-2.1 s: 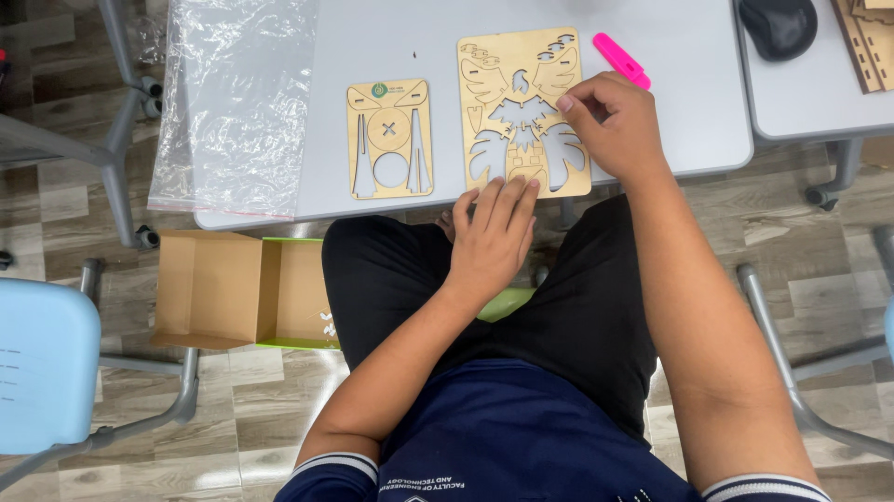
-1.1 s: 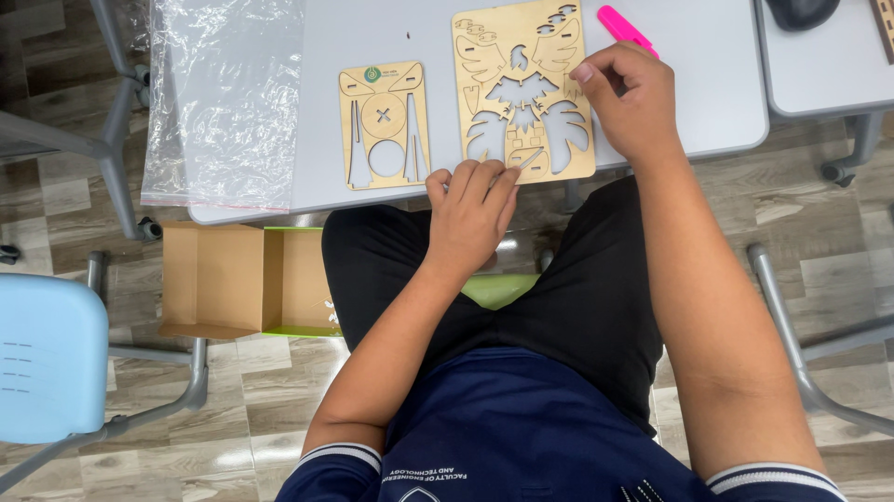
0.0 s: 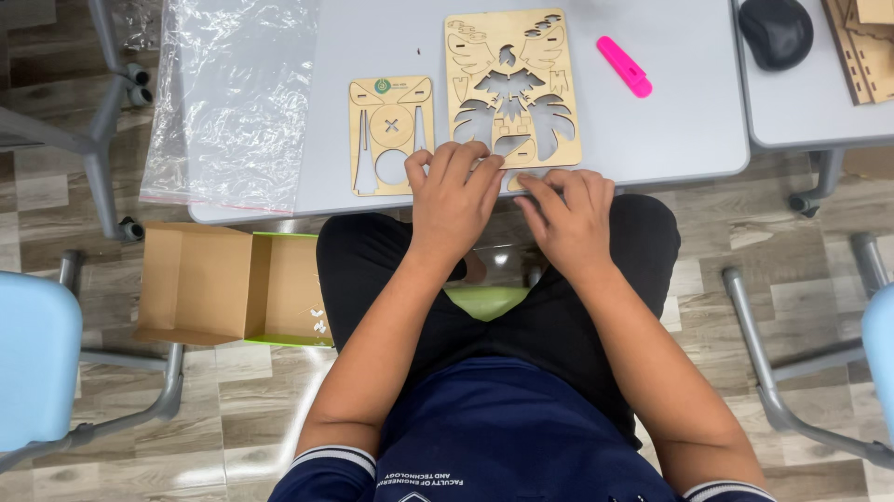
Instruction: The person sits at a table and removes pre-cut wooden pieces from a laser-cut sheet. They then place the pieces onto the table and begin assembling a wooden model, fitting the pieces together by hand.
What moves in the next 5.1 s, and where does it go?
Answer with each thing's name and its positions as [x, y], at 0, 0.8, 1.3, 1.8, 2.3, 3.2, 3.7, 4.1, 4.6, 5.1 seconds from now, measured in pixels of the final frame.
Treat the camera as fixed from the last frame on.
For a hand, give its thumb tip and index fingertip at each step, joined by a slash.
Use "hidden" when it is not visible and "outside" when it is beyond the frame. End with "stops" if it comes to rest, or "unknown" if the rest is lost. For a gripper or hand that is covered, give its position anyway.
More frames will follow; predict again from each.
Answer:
large laser-cut wooden sheet with bird cutouts: [513, 91] [520, 82] [521, 102] [543, 122] [529, 128] [532, 118] [532, 121] [530, 114] stops
small rounded slotted wooden piece: [518, 183] [528, 180] [553, 193] [534, 178] [531, 178] [526, 179] [524, 181] [523, 176] stops
left hand: [499, 175]/[497, 158] [505, 148]/[502, 133] [507, 177]/[505, 159] [530, 212]/[531, 190] [511, 214]/[516, 200] [516, 209]/[510, 188] [515, 209]/[512, 190] [509, 210]/[511, 195] [505, 208]/[517, 184] [502, 199]/[507, 179]
right hand: [521, 204]/[523, 180] [534, 197]/[533, 174] [557, 208]/[558, 193] [554, 193]/[550, 181] [553, 221]/[548, 215] [545, 171]/[553, 166] [539, 180]/[547, 170] [538, 183]/[539, 171] [539, 183]/[536, 168] [559, 186]/[566, 162]

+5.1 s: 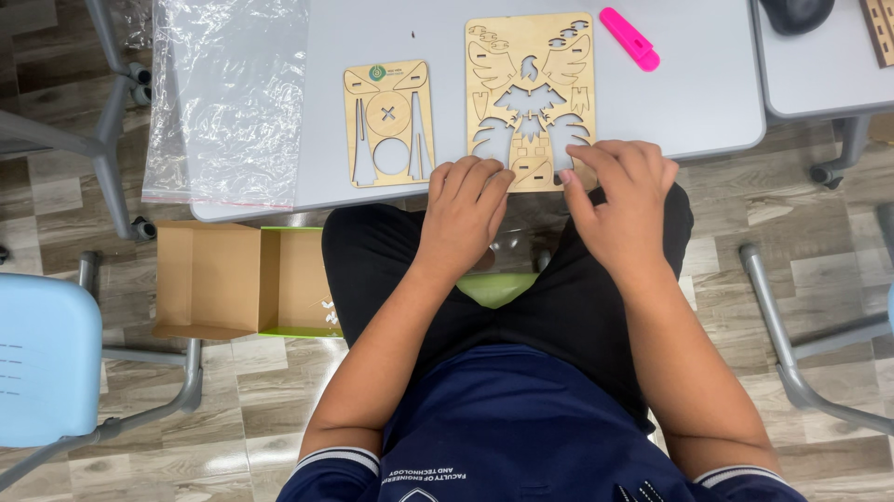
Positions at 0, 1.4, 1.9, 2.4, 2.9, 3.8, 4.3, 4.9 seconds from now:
large laser-cut wooden sheet with bird cutouts: [531, 105] [538, 108] [537, 114] [537, 124] [537, 122] [539, 115] [538, 107] [532, 116]
left hand: [506, 193]/[510, 172] [529, 205]/[533, 181] [528, 211]/[528, 191] [529, 222]/[528, 200] [527, 220]/[529, 196] [531, 212]/[535, 194] [531, 205]/[536, 183] [529, 211]/[535, 196]
right hand: [563, 177]/[570, 153] [552, 166]/[543, 159] [550, 173]/[540, 169] [550, 184]/[545, 176] [551, 182]/[547, 171] [552, 176]/[550, 167] [556, 164]/[550, 154] [553, 173]/[542, 164]

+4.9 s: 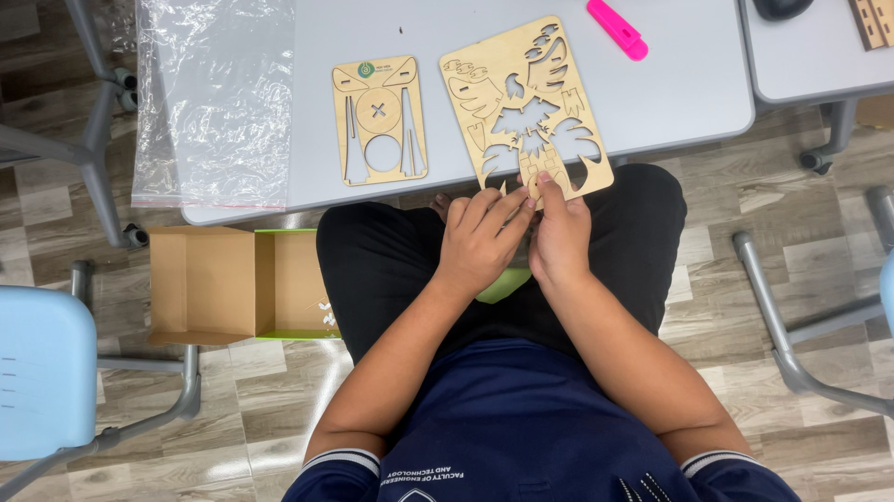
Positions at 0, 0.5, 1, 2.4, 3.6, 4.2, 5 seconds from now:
large laser-cut wooden sheet with bird cutouts: [525, 119] [529, 117] [521, 128] [510, 95] [512, 105] stops
small rounded slotted wooden piece: hidden hidden [534, 194] [513, 169] stops
small engraved wooden wing piece: [549, 71] [549, 71] [549, 71] [613, 109] [624, 105] [566, 120] [551, 52]
left hand: [524, 215]/[530, 199] [523, 217]/[531, 194] [518, 224]/[517, 207] [496, 186]/[488, 169] [496, 199]/[497, 180] [498, 204]/[495, 183] [493, 135]/[486, 120]
right hand: [548, 176]/[537, 166] [548, 177]/[538, 166] [579, 189]/[542, 194] [601, 138]/[619, 118] [647, 112]/[644, 101] [568, 88]/[568, 83] [562, 62]/[559, 56]

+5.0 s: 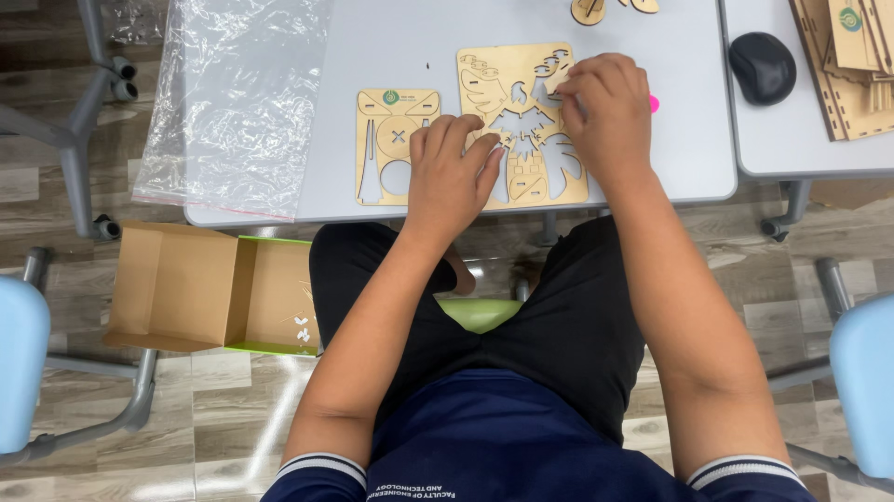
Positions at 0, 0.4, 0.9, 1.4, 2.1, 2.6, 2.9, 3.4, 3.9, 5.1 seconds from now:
left hand: [500, 154]/[494, 140] [513, 137]/[506, 110] [526, 127]/[520, 100] [536, 129]/[524, 101] [537, 130]/[523, 102] [539, 128]/[525, 101] [536, 129]/[524, 100] [535, 129]/[525, 99] [535, 126]/[525, 100] [548, 134]/[534, 86]
right hand: [566, 96]/[565, 90] [554, 113]/[554, 100] [546, 106]/[552, 86] [554, 105]/[558, 91] [547, 123]/[548, 95] [543, 124]/[543, 93] [552, 107]/[554, 79] [550, 109]/[562, 71] [550, 112]/[565, 63] [551, 105]/[572, 59]

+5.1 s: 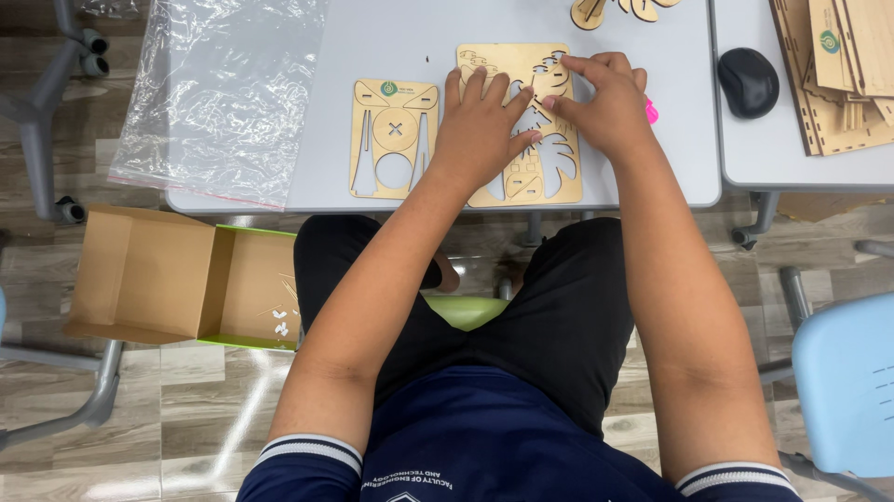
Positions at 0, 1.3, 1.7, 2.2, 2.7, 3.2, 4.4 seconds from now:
left hand: [540, 135]/[528, 86] [541, 134]/[525, 89] [540, 132]/[524, 91] [543, 137]/[523, 90] [461, 164]/[447, 115] [489, 245]/[470, 195] [485, 236]/[475, 187]
right hand: [544, 106]/[566, 62] [551, 110]/[564, 68] [542, 109]/[559, 63] [549, 107]/[560, 75] [569, 176]/[589, 137] [558, 224]/[583, 187] [553, 213]/[583, 172]

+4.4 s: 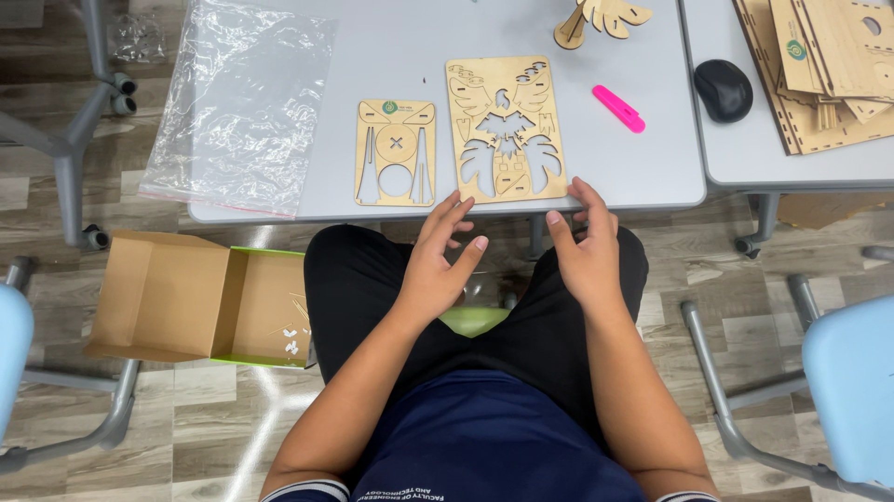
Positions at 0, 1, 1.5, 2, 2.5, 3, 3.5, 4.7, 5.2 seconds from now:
wooden bird model: [608, 11] outside [456, 191] [463, 204] [330, 166] [369, 129] [316, 116] stops
long feathered wooden wing piece: [622, 15] outside [506, 217] [503, 249] [614, 258] [554, 245] [540, 244] [583, 270] [578, 292]
left hand: [484, 242]/[473, 197] [463, 282]/[454, 242] [461, 221]/[469, 207] [459, 233]/[467, 225] [345, 203]/[355, 195] [350, 150]/[338, 142] [332, 161]/[306, 136] [431, 261]/[442, 260] [510, 295]/[527, 277]
right hand: [549, 220]/[576, 180] outside/[651, 8] [558, 192]/[566, 211] [520, 251]/[514, 248] [626, 252]/[620, 246] [561, 240]/[556, 236] [545, 244]/[542, 241] [538, 277]/[519, 273] [524, 292]/[513, 287]

